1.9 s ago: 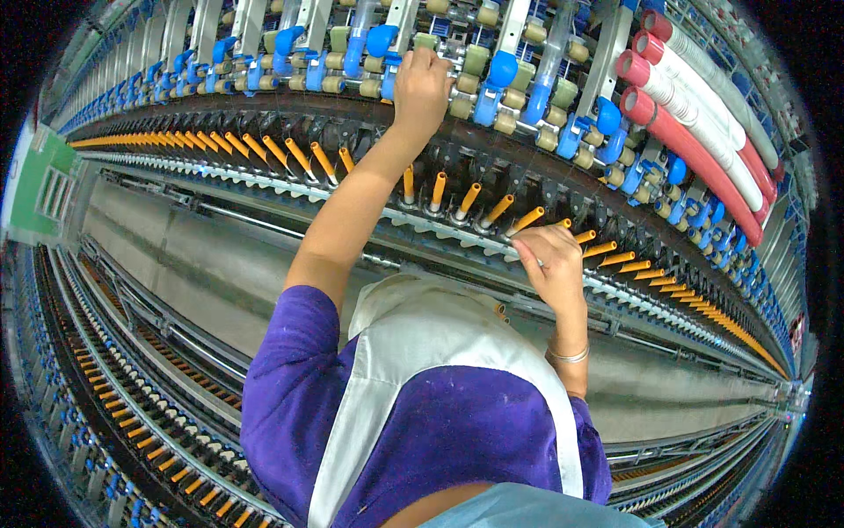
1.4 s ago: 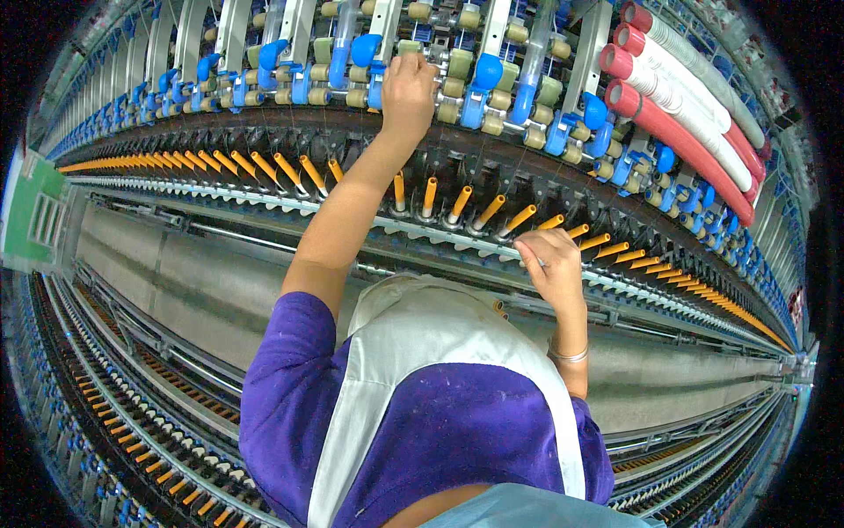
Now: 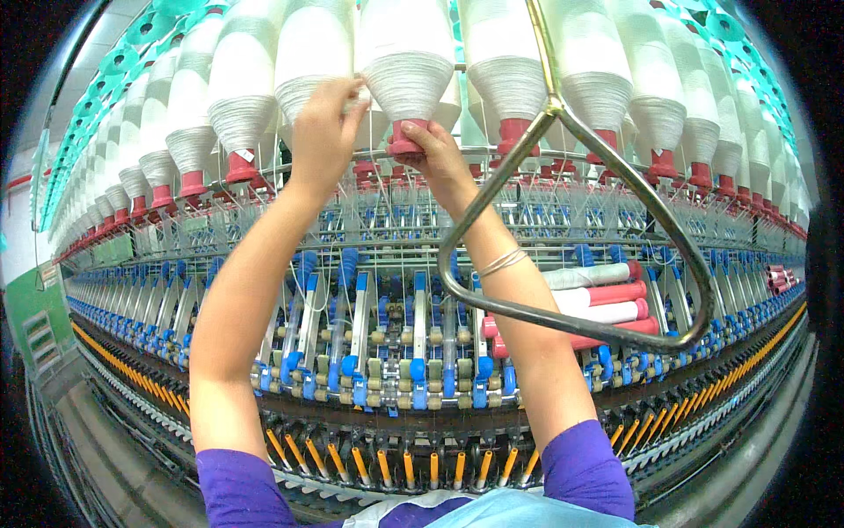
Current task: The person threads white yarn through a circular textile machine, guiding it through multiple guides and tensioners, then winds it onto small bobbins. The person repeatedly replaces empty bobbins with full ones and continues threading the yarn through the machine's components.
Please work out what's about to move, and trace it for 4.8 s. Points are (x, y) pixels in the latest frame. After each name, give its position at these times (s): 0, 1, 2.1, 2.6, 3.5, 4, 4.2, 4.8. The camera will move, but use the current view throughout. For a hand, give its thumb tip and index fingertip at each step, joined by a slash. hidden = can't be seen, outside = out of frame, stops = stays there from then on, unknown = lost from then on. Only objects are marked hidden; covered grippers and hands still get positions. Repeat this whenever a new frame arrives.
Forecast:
large white roving bobbin with pink core: (406, 66) (398, 61) (366, 88) hidden hidden hidden hidden hidden
white roving strand: (363, 95) (427, 270) (445, 254) (447, 261) (450, 272) (414, 284) (421, 303) (434, 316)
left hand: (368, 105)/(363, 81) (405, 126)/(406, 116) (433, 290)/(432, 287) (441, 311)/(424, 310) (454, 271)/(456, 278) (392, 267)/(401, 265) (405, 277)/(414, 278) (430, 323)/(426, 319)
right hand: (409, 122)/(399, 124) (391, 152)/(382, 141) (444, 223)/(443, 231) (436, 236)/(440, 226) (454, 221)/(456, 219) (443, 275)/(442, 273) (449, 279)/(448, 279) (469, 296)/(469, 297)

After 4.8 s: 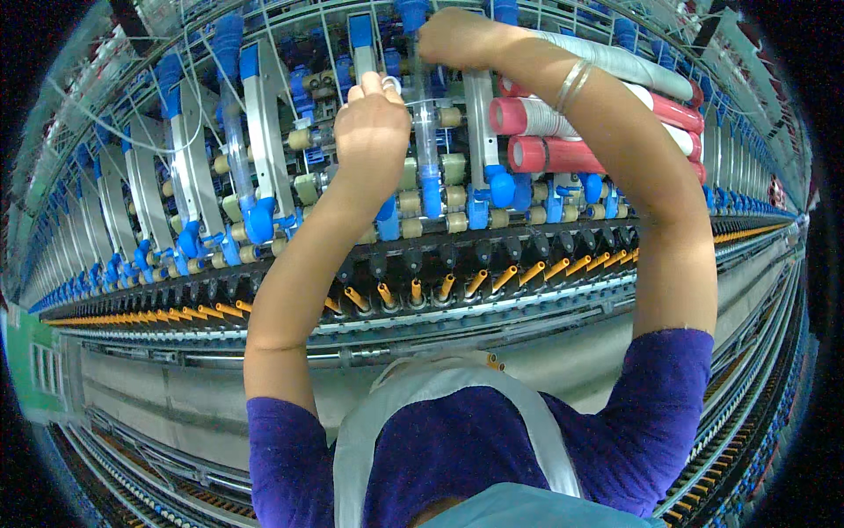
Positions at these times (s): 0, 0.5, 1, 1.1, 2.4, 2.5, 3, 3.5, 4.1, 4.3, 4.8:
white roving strand: (393, 87) (392, 97) (411, 78) (410, 79) (308, 91) (332, 225) hidden hidden hidden hidden hidden
small white yarn bobbin with yellow tip: hidden hidden hidden hidden hidden hidden hidden hidden hidden (665, 443) (736, 389)
left hand: (389, 103)/(379, 96) (382, 115)/(382, 108) (421, 90)/(404, 82) (417, 88)/(406, 87) (314, 112)/(325, 129) (338, 245)/(349, 255) (421, 386)/(423, 381) (443, 412)/(451, 398) (621, 445)/(635, 420) (651, 452)/(658, 436) (735, 348)/(731, 353)
right hand: (449, 51)/(449, 52) (442, 74)/(442, 73) (430, 72)/(435, 75) (427, 64)/(432, 66) (447, 76)/(449, 72) (447, 75)/(450, 71) (459, 82)/(454, 80) (504, 289)/(494, 268) (628, 458)/(628, 448) (676, 454)/(677, 437) (729, 400)/(729, 398)

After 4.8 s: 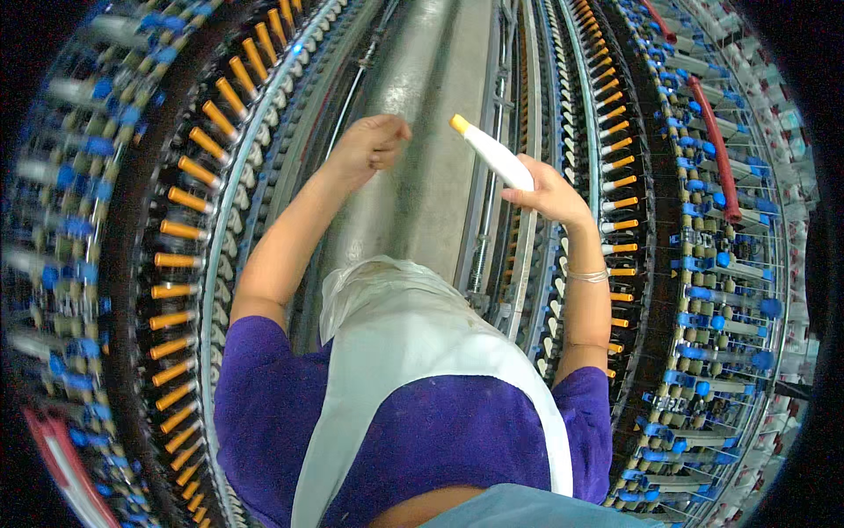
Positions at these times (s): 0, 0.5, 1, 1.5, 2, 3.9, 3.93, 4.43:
small white yarn bobbin with yellow tip: (498, 157) (491, 58) (458, 24) outside outside (426, 8) (425, 10) (419, 37)
left hand: (402, 129)/(406, 142) (466, 38)/(465, 27) (331, 14)/(336, 17) (363, 56)/(365, 65) (354, 63)/(346, 66) (305, 76)/(304, 80) (300, 82)/(301, 87) (328, 76)/(331, 80)
right hand: (500, 197)/(503, 180) (501, 78)/(494, 76) (468, 34)/(462, 36) outside/(413, 0) outside/(393, 1) (315, 35)/(316, 35) (310, 38)/(311, 38) (287, 57)/(290, 57)

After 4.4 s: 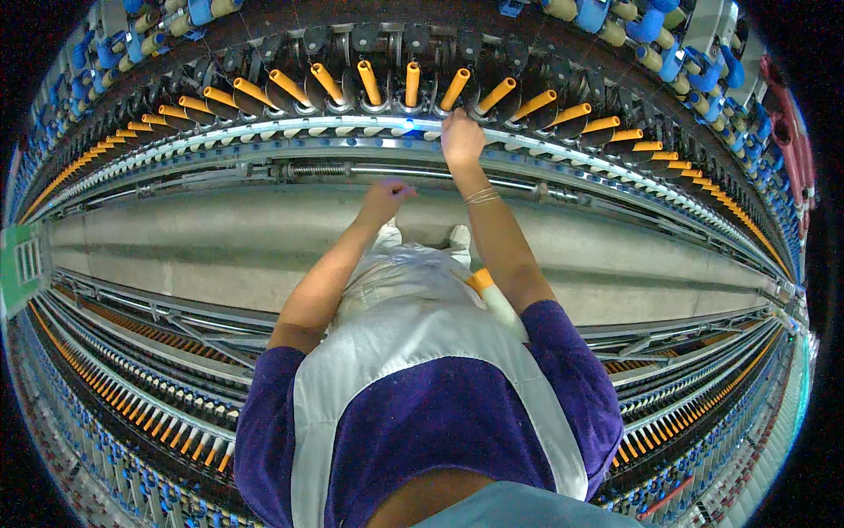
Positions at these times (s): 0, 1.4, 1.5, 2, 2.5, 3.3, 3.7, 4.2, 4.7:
small white yarn bobbin with yellow tip: (500, 305) (507, 310) (499, 307) (503, 307) (501, 307) (502, 301) (518, 309) (497, 304) (496, 308)
left hand: (411, 192)/(412, 194) (399, 169)/(397, 168) (407, 172)/(406, 172) (395, 181)/(393, 179) (380, 175)/(378, 173) (375, 155)/(377, 155) (357, 116)/(362, 117) (345, 165)/(349, 167) (346, 138)/(348, 140)
right hand: (449, 115)/(455, 119) (455, 121)/(460, 125) (451, 115)/(457, 121) (455, 121)/(464, 126) (453, 136)/(462, 130) (469, 119)/(463, 119) (469, 134)/(472, 136) (444, 132)/(446, 131) (451, 134)/(455, 137)

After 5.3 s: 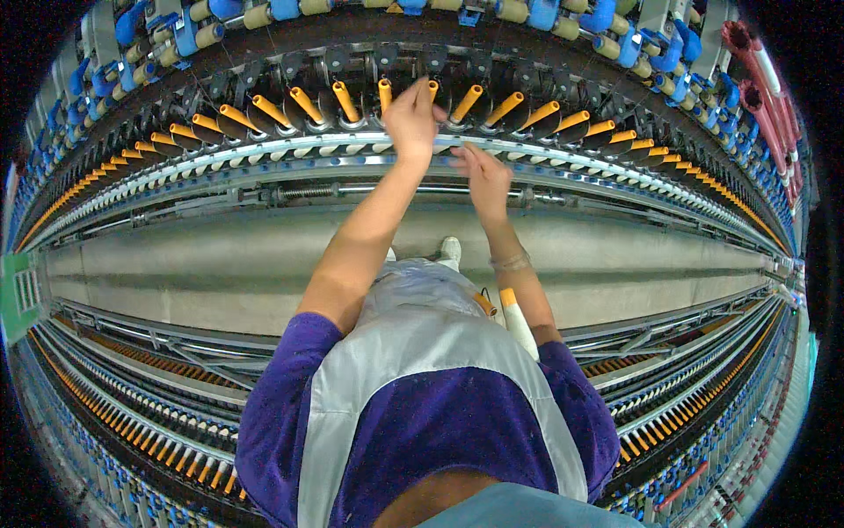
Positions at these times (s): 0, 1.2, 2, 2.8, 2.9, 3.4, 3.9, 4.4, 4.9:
small white yarn bobbin with yellow tip: (518, 325) (551, 302) (547, 286) (502, 297) (497, 304) (476, 307) (469, 301) (514, 309) (520, 308)
left hand: (426, 89)/(435, 93) (437, 141)/(419, 116) (423, 158)/(433, 161) (341, 147)/(351, 139) (345, 157)/(356, 152) (327, 176)/(324, 173) (320, 140)/(328, 134) (394, 105)/(401, 104) (402, 143)/(387, 119)
right hand: (474, 152)/(469, 144) (455, 145)/(446, 137) (493, 23)/(491, 23) (374, 185)/(371, 153) (399, 175)/(400, 161) (399, 151)/(399, 146) (412, 131)/(419, 135) (443, 151)/(437, 142) (429, 178)/(424, 172)

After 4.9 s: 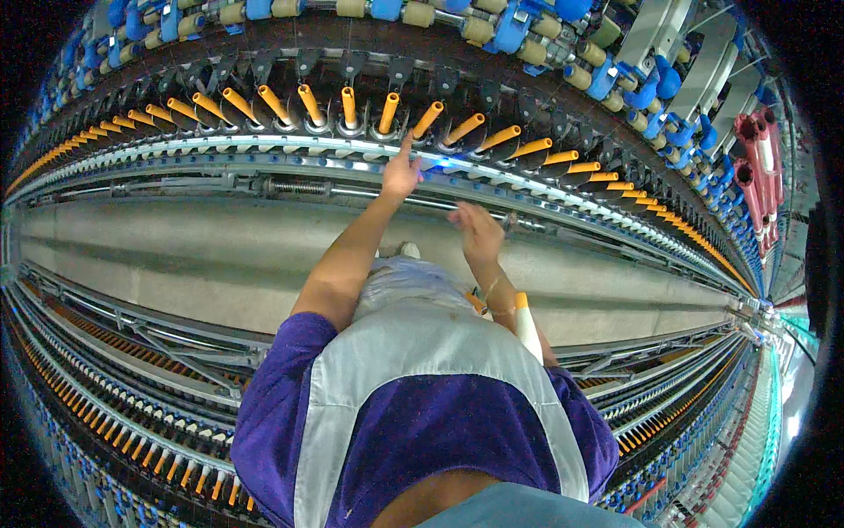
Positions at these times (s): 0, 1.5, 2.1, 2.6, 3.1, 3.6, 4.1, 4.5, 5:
small white yarn bobbin with yellow tip: (527, 329) (506, 316) (499, 305) (442, 312) (442, 319) (416, 313) (454, 322) (479, 331) (457, 313)
left hand: (420, 159)/(408, 133) (447, 113)/(465, 100) (338, 195)/(337, 185) (307, 171)/(308, 171) (296, 162)/(302, 161) (303, 153)/(307, 153) (401, 103)/(406, 101) (382, 144)/(376, 129) (399, 163)/(401, 154)
right hand: (460, 203)/(456, 196) (509, 45)/(509, 31) (403, 188)/(410, 185) (394, 162)/(393, 161) (395, 158)/(400, 162) (395, 140)/(402, 152) (407, 164)/(405, 156) (445, 189)/(439, 184) (459, 81)/(449, 76)

